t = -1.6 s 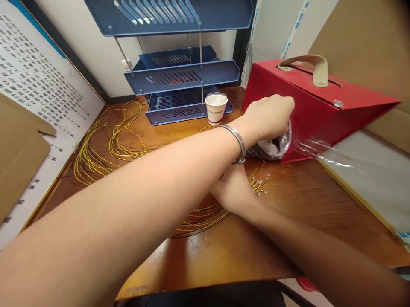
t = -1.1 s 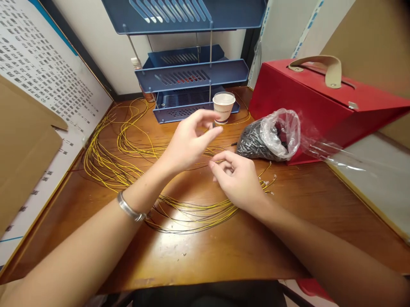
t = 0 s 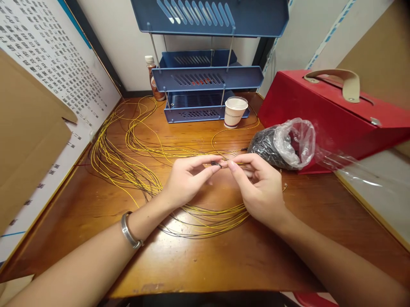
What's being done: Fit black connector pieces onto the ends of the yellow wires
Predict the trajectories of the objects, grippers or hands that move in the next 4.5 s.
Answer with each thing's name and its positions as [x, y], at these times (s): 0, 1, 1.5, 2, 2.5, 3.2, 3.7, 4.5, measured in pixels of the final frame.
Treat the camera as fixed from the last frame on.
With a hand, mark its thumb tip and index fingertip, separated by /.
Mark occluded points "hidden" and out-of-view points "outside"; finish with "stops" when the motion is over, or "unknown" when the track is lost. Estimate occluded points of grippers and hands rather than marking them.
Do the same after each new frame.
left hand: [221, 168]/[224, 159] [223, 165]/[219, 164] [222, 167]/[219, 161] [221, 167]/[216, 164] [221, 167]/[216, 164] [222, 170]/[219, 165] [221, 171]/[219, 167] [223, 173]/[220, 169]

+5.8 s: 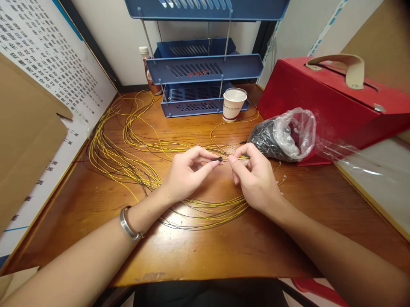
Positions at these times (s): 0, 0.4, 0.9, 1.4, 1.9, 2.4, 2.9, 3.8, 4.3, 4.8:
right hand: [230, 158]/[235, 163] [227, 158]/[234, 163] [225, 158]/[231, 164] [222, 160]/[228, 165] [231, 155]/[235, 158] [229, 156]/[233, 160] [224, 161]/[227, 165] [227, 156]/[230, 166] [226, 157]/[228, 167] [225, 157]/[230, 172]

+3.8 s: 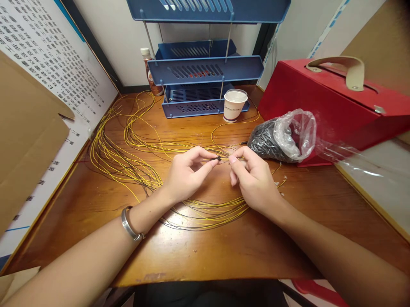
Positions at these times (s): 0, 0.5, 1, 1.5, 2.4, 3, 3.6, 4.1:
left hand: [221, 163]/[216, 161] [220, 164]/[216, 162] [219, 164]/[217, 161] [221, 168]/[218, 166] [202, 144]/[211, 151] [223, 169]/[222, 161] [214, 154]/[211, 153] [215, 154]/[212, 154]
right hand: [228, 157]/[231, 167] [227, 158]/[229, 168] [226, 158]/[231, 173] [223, 160]/[227, 175] [227, 157]/[234, 171] [224, 160]/[227, 173] [230, 155]/[231, 164] [227, 157]/[230, 165]

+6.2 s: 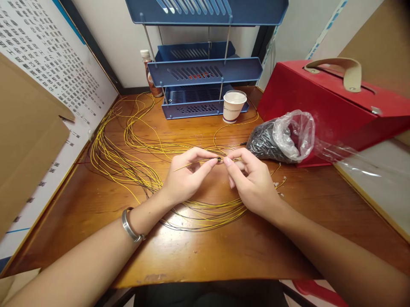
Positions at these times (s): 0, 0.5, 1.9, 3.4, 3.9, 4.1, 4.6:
left hand: [217, 162]/[217, 159] [213, 155]/[211, 153] [216, 159]/[215, 157] [214, 158]/[213, 156] [213, 157]/[213, 155] [214, 158]/[214, 156] [218, 160]/[217, 159]

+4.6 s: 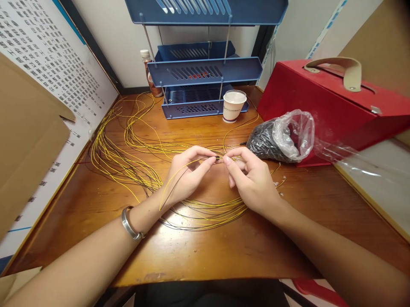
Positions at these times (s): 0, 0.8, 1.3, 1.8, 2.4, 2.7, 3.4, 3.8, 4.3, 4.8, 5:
small black connector sleeve: [217, 158] [204, 149] [226, 140] [231, 140] [212, 153] [208, 149] [210, 151] [210, 151] [208, 151] [209, 152] [212, 154]
yellow and black wire pair: [222, 158] [208, 150] [212, 140] [216, 145] [210, 153] [215, 151] [215, 151] [216, 151] [215, 151] [214, 152] [214, 155]
left hand: [218, 160]/[216, 158] [209, 149]/[198, 150] [196, 141]/[204, 139] [169, 134]/[206, 151] [215, 152]/[211, 149] [206, 148]/[207, 153] [210, 152]/[209, 153] [210, 153]/[209, 153] [208, 151]/[207, 152] [209, 153]/[209, 153] [213, 157]/[212, 157]
right hand: [224, 160]/[224, 163] [206, 153]/[206, 154] [227, 141]/[230, 144] [231, 138]/[235, 140] [212, 156]/[214, 156] [220, 149]/[223, 159] [217, 153]/[222, 158] [220, 152]/[223, 155] [219, 154]/[223, 158] [216, 153]/[224, 159] [214, 155]/[221, 161]

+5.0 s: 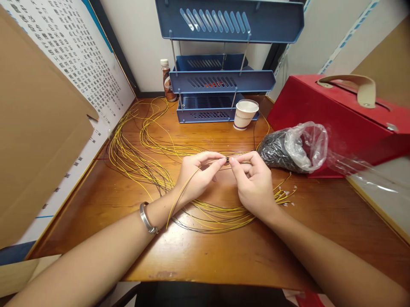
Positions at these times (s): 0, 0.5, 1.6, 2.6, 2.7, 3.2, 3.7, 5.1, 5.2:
yellow and black wire pair: [229, 159] [230, 158] [227, 161] [224, 153] [224, 154] [225, 151] [221, 167] [225, 160] [225, 161]
left hand: [228, 161]/[227, 161] [227, 158]/[224, 158] [218, 145]/[223, 165] [231, 159]/[226, 177] [228, 156]/[224, 175] [225, 154]/[228, 156] [224, 160]/[216, 182] [221, 157]/[219, 176] [224, 158]/[220, 177]
right hand: [229, 159]/[235, 165] [231, 158]/[235, 164] [228, 162]/[228, 165] [233, 155]/[234, 159] [232, 155]/[234, 160] [234, 152]/[235, 161] [220, 169]/[220, 170] [229, 164]/[230, 167] [227, 166]/[229, 168]

